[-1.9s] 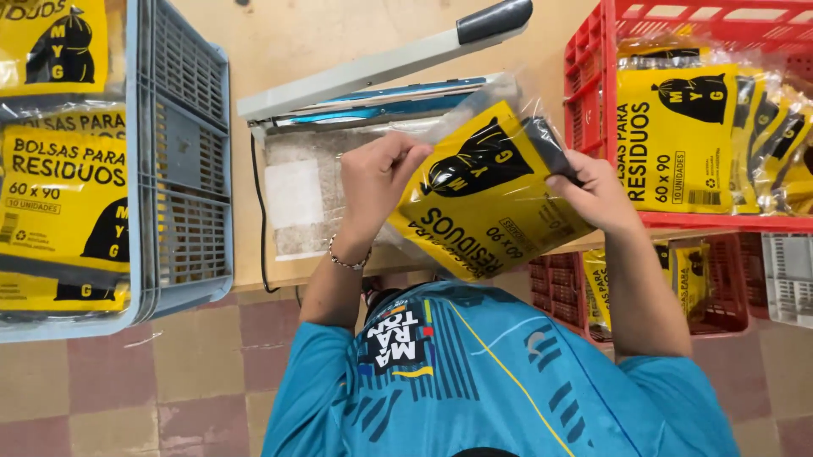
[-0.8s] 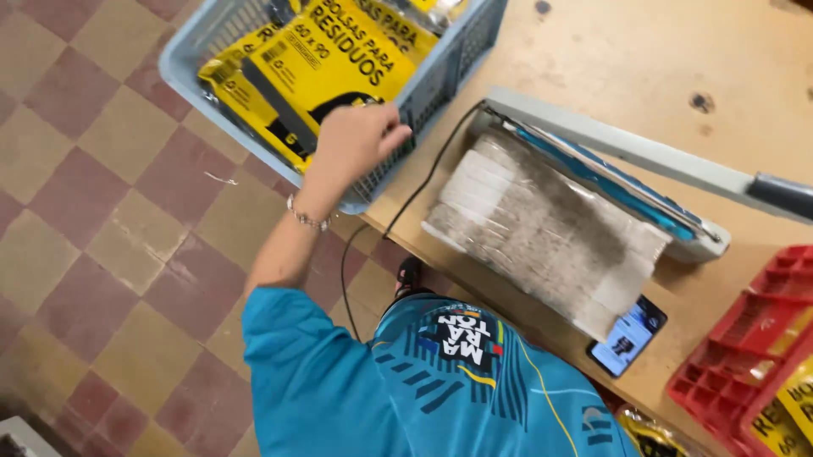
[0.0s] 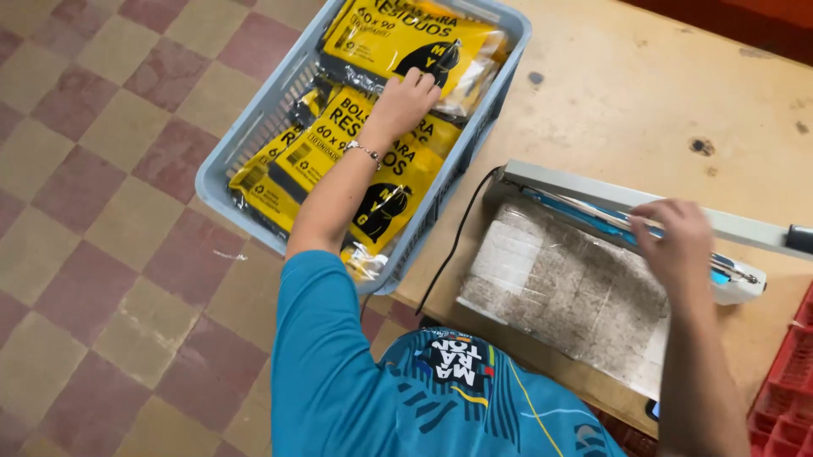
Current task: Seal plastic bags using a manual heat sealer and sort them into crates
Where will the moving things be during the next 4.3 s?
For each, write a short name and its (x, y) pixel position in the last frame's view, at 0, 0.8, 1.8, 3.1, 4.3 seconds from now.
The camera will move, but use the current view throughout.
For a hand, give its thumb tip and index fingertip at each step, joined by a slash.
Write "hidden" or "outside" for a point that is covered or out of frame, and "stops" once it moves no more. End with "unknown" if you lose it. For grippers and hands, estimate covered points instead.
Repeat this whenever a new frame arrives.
heat sealer with grey lever and black grip: (673, 209) (673, 209) (673, 209) (671, 218) (635, 225)
yellow pack of garbage bags: (413, 44) (536, 151) (573, 294) (580, 288) (591, 293)
left hand: (422, 92)/(422, 95) (566, 66)/(567, 86) (544, 224)/(537, 217) (536, 221)/(541, 214) (538, 289)/(521, 293)
right hand: (632, 214)/(635, 214) (515, 237)/(563, 176) (672, 272)/(681, 271) (686, 194)/(684, 200) (639, 206)/(652, 222)

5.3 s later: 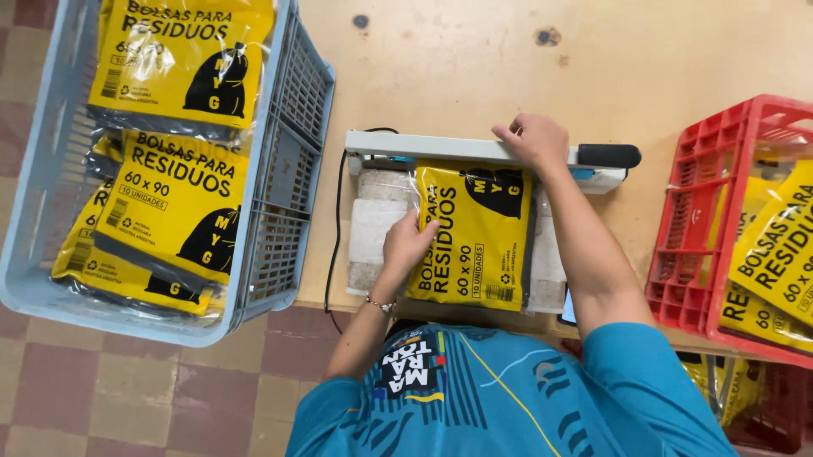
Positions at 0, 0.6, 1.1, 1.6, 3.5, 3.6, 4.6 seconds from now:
heat sealer with grey lever and black grip: (493, 150) (515, 117) stops
yellow pack of garbage bags: (471, 234) (462, 233) (447, 246) (442, 259) hidden hidden (779, 247)
yellow pack of garbage bags: (182, 61) (182, 61) (182, 61) (182, 61) (175, 53) (169, 54) (440, 240)
left hand: (438, 221)/(428, 227) (419, 246)/(414, 249) (404, 265)/(404, 266) (409, 268)/(400, 267) (217, 123)/(219, 98) (219, 118)/(220, 104) (468, 277)/(472, 253)
right hand: (496, 126)/(513, 134) (482, 141)/(482, 137) (450, 166)/(470, 182) (435, 196)/(468, 209) (655, 231)/(651, 219) (653, 236)/(648, 224) (467, 266)/(465, 253)

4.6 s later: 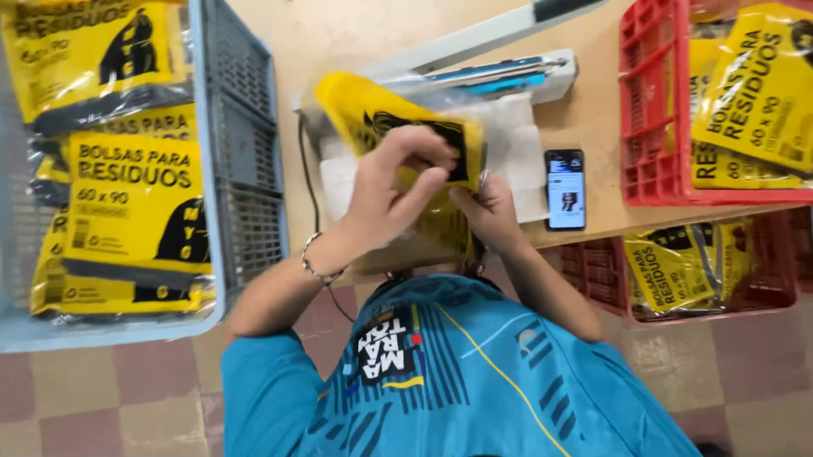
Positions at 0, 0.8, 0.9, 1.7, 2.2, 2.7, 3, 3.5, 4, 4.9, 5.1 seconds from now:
heat sealer with grey lever and black grip: (457, 44) (457, 44) (457, 44) (457, 44) (448, 59) (439, 71) (442, 74) (445, 72) (449, 70) (459, 30) (459, 30)
yellow pack of garbage bags: (413, 159) (436, 176) (437, 175) (442, 161) (441, 164) stops
yellow pack of garbage bags: (95, 53) (95, 53) (95, 53) (95, 53) (95, 53) (95, 53) (95, 53) (52, 26) (64, 20) (43, 96) (206, 223)
left hand: (445, 169)/(444, 146) (363, 137)/(352, 136) (365, 134)/(356, 131) (371, 125)/(367, 117) (365, 116)/(362, 109) (373, 144)/(365, 136) (378, 185)/(363, 171) (151, 113)/(146, 90) (149, 75)/(143, 88) outside (114, 265)/(75, 329)
right hand: (448, 189)/(443, 176) (497, 99)/(502, 92) (492, 96)/(499, 90) (505, 70)/(495, 66) (444, 31)/(462, 41) (445, 45)/(455, 56) (448, 50)/(455, 59) (457, 47)/(461, 59) (460, 42)/(466, 53) (468, 137)/(504, 117) (468, 137)/(486, 131)

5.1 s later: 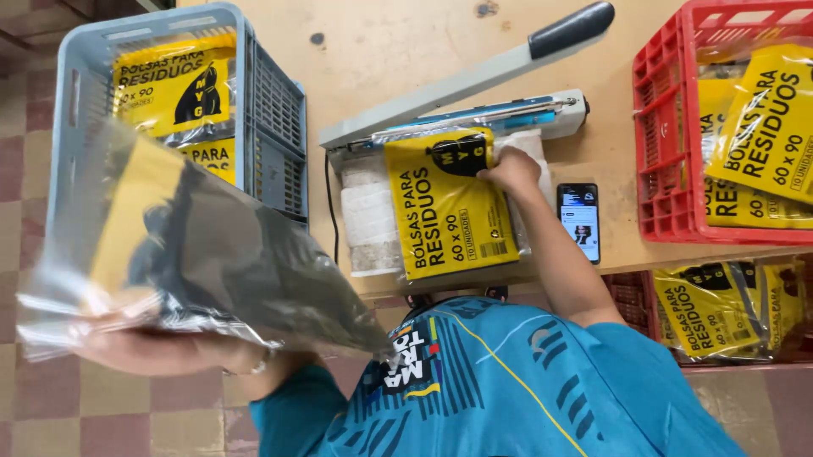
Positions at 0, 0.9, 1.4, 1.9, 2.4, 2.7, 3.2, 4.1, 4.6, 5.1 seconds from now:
heat sealer with grey lever and black grip: (467, 80) (467, 80) (467, 80) (467, 80) (467, 80) (467, 80) (448, 108) (455, 117) (458, 117) (455, 107)
yellow pack of garbage bags: (451, 203) outside (757, 136) stops
yellow pack of garbage bags: (203, 254) (449, 218) (446, 215) (456, 197) stops
yellow pack of garbage bags: (173, 86) (173, 86) (173, 86) (173, 86) (173, 86) (173, 86) (173, 86) (144, 102) (159, 61) (127, 215)
left hand: (143, 282)/(103, 332) (444, 164)/(451, 163) (374, 213)/(352, 207) (385, 161)/(375, 164) (390, 150)/(383, 150) (385, 153)/(381, 148) (385, 148)/(376, 145) (189, 154)/(188, 132) (136, 97)/(143, 117) (4, 237)/outside
right hand: (477, 175)/(495, 170) outside (472, 145)/(480, 127) (504, 119)/(503, 118) (505, 121)/(498, 117) (484, 95)/(480, 95) (449, 83)/(470, 95) (452, 93)/(472, 104) (457, 93)/(472, 106) (461, 78)/(472, 86)

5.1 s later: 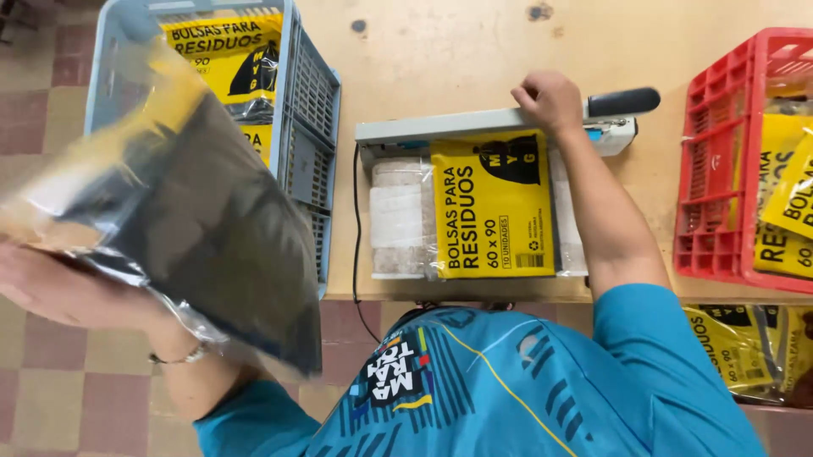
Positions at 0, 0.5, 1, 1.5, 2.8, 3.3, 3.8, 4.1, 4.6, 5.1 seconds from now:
heat sealer with grey lever and black grip: (508, 119) (525, 102) stops
yellow pack of garbage bags: (495, 206) (495, 206) (494, 203) (511, 203) (655, 277) (637, 263) outside (809, 205) stops
yellow pack of garbage bags: (191, 216) (321, 294) (365, 268) (436, 228) (472, 213) (472, 213) (462, 201) (473, 203) (482, 206) (486, 205)
left hand: (70, 230)/(32, 261) (226, 326)/(253, 323) (327, 299)/(352, 306) (460, 202)/(475, 213) (661, 222)/(633, 219) (607, 195)/(549, 217) (423, 221)/(398, 205) (432, 236)/(417, 211) (420, 161)/(413, 156) (424, 151)/(414, 156)
right hand: (517, 90)/(526, 99) (519, 189)/(566, 170) (518, 177)/(553, 163) (559, 177)/(564, 176) (704, 258)/(710, 243) (767, 266)/(764, 258) (737, 154)/(784, 141) (545, 155)/(555, 144) (547, 144)/(551, 142) (551, 134)/(545, 129)

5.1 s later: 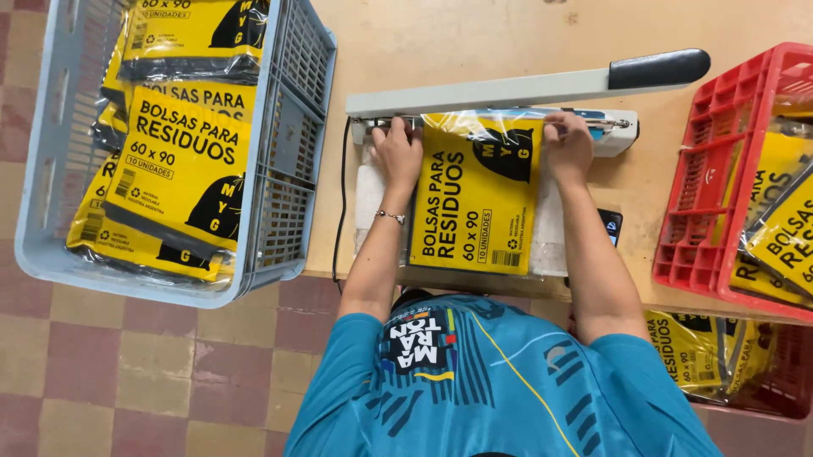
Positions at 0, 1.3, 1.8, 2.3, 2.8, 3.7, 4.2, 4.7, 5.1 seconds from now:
heat sealer with grey lever and black grip: (527, 88) (502, 108) (502, 112) (507, 114) (505, 115) (523, 93) stops
yellow pack of garbage bags: (476, 193) (474, 198) (477, 201) (477, 201) (477, 201) (479, 194) (479, 201) outside outside
yellow pack of garbage bags: (197, 30) (197, 30) (197, 30) (184, 37) (193, 9) (104, 127) (338, 242) (501, 211) (477, 202)
left hand: (419, 129)/(408, 134) (417, 133)/(411, 128) (396, 203)/(391, 180) (241, 74)/(239, 49) (256, 57)/(254, 51) outside/(12, 123) (290, 259)/(290, 247) (520, 194)/(515, 188) (430, 209)/(411, 182)
right hand: (552, 127)/(546, 120) (502, 81)/(520, 94) (493, 89)/(518, 101) (504, 87)/(520, 100) (508, 87)/(519, 102) (507, 177)/(562, 169) (521, 183)/(525, 178) outside (574, 219)/(590, 203)

